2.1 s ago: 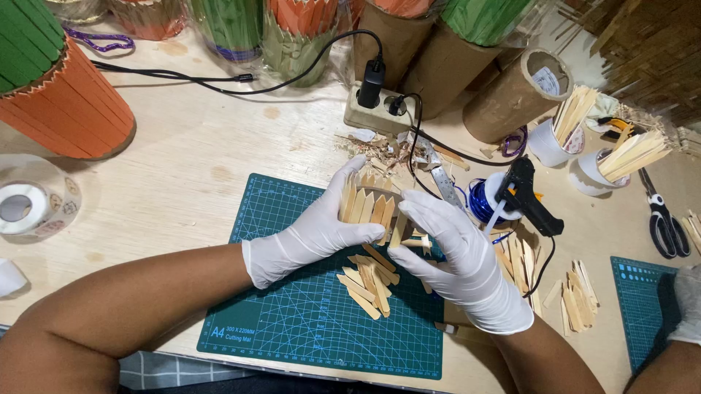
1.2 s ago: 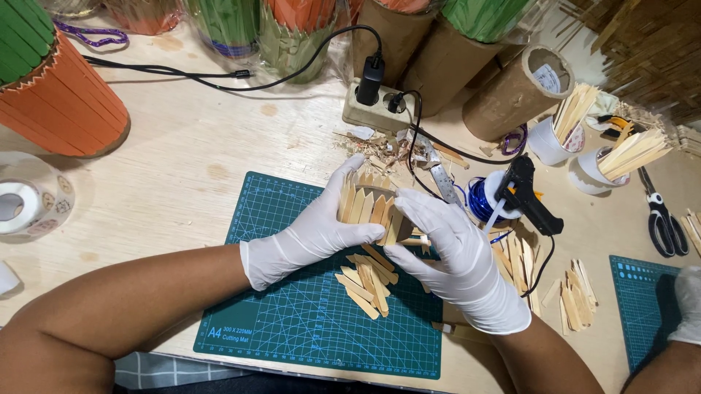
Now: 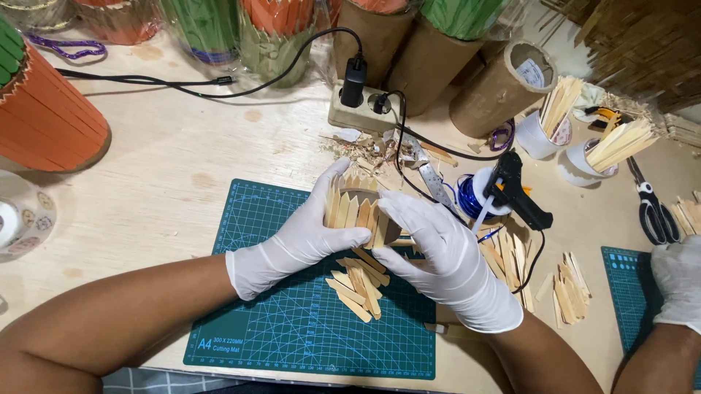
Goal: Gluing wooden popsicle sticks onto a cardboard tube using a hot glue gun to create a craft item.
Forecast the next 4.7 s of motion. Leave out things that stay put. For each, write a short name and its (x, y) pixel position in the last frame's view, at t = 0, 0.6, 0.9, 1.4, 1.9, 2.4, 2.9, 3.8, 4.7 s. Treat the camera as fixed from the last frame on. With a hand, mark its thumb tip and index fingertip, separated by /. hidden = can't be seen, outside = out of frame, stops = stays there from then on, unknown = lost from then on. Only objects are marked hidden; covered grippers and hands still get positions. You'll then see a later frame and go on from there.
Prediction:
cardboard ring covered with popsicle sticks: (363, 212) (363, 212) (362, 213) (363, 202) (358, 189) (354, 185) (353, 211) (300, 236) (302, 230)
left hand: (373, 241)/(350, 162) (374, 240)/(350, 161) (373, 239)/(348, 160) (361, 219)/(343, 151) (351, 205)/(341, 150) (343, 196)/(344, 149) (353, 263)/(358, 142) (274, 285)/(274, 153) (288, 271)/(305, 179)
right hand: (370, 241)/(381, 202) (371, 241)/(381, 201) (371, 239)/(379, 200) (489, 217)/(494, 163) (521, 233)/(513, 172) (527, 223)/(541, 170) (421, 229)/(413, 200) (393, 260)/(371, 243) (367, 247)/(353, 227)

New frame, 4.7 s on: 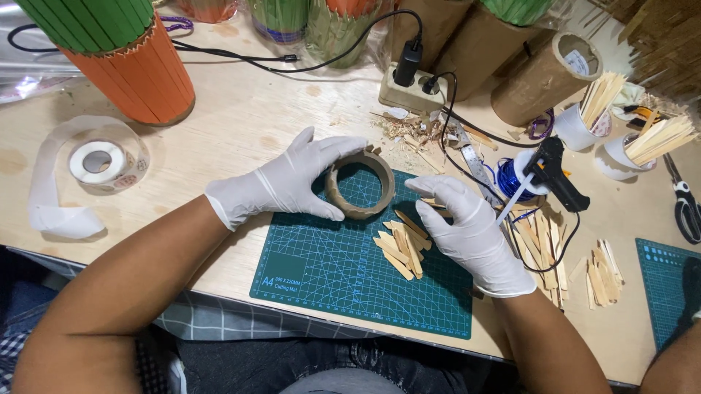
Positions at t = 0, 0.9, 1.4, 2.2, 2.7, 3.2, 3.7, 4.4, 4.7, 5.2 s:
cardboard ring covered with popsicle sticks: (360, 183) (357, 199) (356, 202) (355, 201) (358, 198) (356, 194) stops
left hand: (344, 221)/(365, 140) (340, 235)/(361, 157) (336, 254)/(361, 158) (333, 252)/(360, 156) (344, 239)/(360, 156) (345, 236)/(359, 156) (347, 236)/(357, 159) stops
right hand: (418, 202)/(407, 182) (432, 195)/(423, 172) (425, 198)/(418, 176) (426, 199)/(417, 176) (377, 231)/(363, 216) (366, 228)/(364, 221) (364, 221)/(361, 219) (367, 216)/(364, 223) (370, 221)/(361, 215) (375, 220)/(360, 209)

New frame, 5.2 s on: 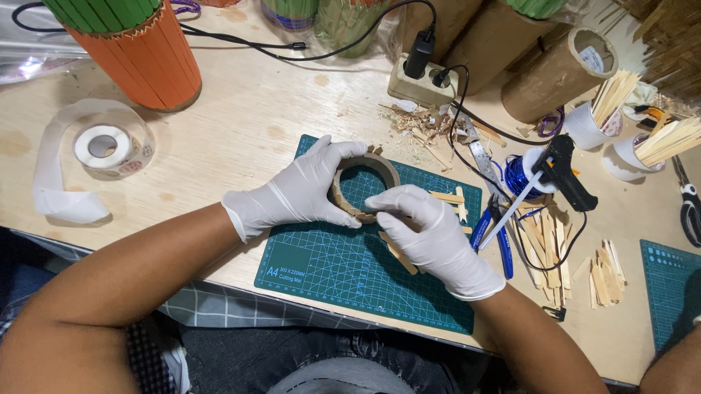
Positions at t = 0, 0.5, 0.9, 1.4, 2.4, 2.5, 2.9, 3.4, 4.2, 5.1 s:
left hand: (358, 229)/(363, 151) (357, 228)/(362, 152) (357, 228)/(362, 153) (357, 227)/(362, 153) (356, 227)/(360, 155) (358, 227)/(360, 155) (356, 229)/(360, 156) (361, 219)/(355, 114) (362, 219)/(366, 138) (351, 231)/(360, 122)
right hand: (382, 214)/(368, 203) (382, 217)/(376, 211) (380, 221)/(372, 209) (375, 217)/(373, 211) (375, 218)/(384, 225) (375, 218)/(383, 224) (373, 222)/(380, 226) (388, 211)/(380, 193) (380, 204)/(380, 203) (378, 209)/(376, 207)

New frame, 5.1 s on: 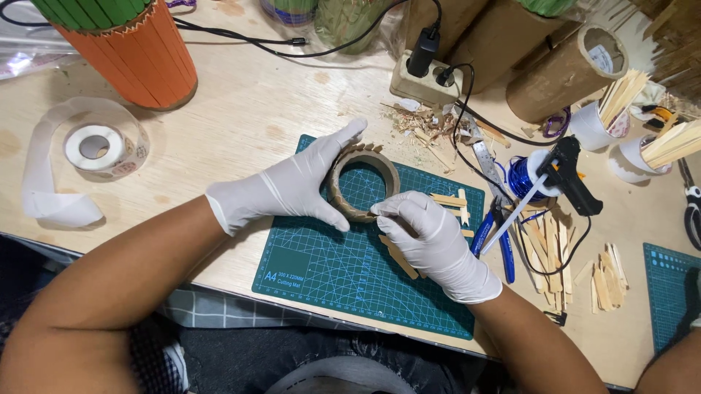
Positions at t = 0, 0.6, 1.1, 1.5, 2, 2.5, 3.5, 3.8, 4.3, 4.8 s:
cardboard ring covered with popsicle sticks: (365, 184) (365, 183) (365, 169) (362, 174) (361, 178) (357, 179) (360, 183) (360, 186) stops
single pointed popsicle stick: hidden hidden (395, 243) (377, 250) stops
left hand: (351, 236)/(362, 123) (351, 223)/(362, 176) (350, 190)/(353, 140) (354, 213)/(353, 165) (331, 215)/(369, 154) (319, 197)/(351, 159) (332, 205)/(350, 166) (333, 207)/(350, 170) (330, 208)/(347, 170) (318, 210)/(346, 167)
right hand: (379, 214)/(377, 211) (383, 215)/(378, 211) (410, 233)/(399, 226) (406, 197)/(393, 177) (402, 227)/(385, 233) (390, 236)/(373, 233) (407, 218)/(381, 213) (409, 217)/(382, 208) (406, 218)/(379, 206) (399, 216)/(382, 202)

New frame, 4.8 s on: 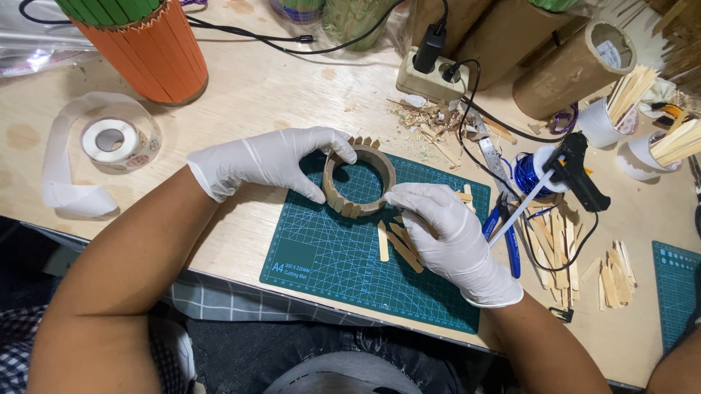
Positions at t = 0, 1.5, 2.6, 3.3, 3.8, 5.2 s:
cardboard ring covered with popsicle sticks: (360, 180) (381, 169) (375, 173) (415, 169) (412, 177) (406, 158)
small bunch of pointed popsicle sticks: hidden (396, 178) (397, 184) (423, 180) hidden (435, 189)
left hand: (324, 202)/(352, 160) (367, 184)/(370, 117) (376, 200)/(364, 135) (429, 183)/(420, 130) (417, 188)/(408, 133) (414, 172)/(405, 117)
right hand: (403, 209)/(387, 194) (404, 211)/(417, 153) (404, 172)/(398, 133) (427, 186)/(424, 165) (433, 178)/(427, 180) (439, 176)/(436, 172)

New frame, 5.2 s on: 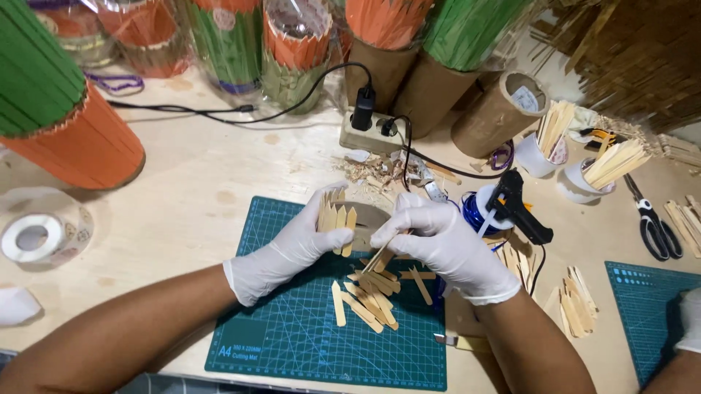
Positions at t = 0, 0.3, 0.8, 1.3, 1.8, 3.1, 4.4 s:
cardboard ring covered with popsicle sticks: (353, 224) (347, 207) (347, 208) (346, 209) (348, 210) (352, 213) (306, 235)
black hot glue gun: (516, 207) (516, 207) (516, 207) (510, 203) (520, 198) (423, 260) (438, 251)
small bunch of pointed popsicle sticks: (380, 257) (408, 250) (343, 264) stops
left hand: (361, 239)/(348, 183) (350, 214)/(334, 168) (345, 219)/(325, 168) (345, 225)/(329, 170) (343, 221)/(332, 173) (348, 221)/(327, 169) (288, 278)/(300, 201)
right hand: (379, 247)/(376, 244) (411, 242)/(402, 238) (399, 272)/(388, 257) (509, 245)/(528, 199) (509, 218)/(518, 195) (413, 285)/(413, 298) (427, 275)/(429, 283)

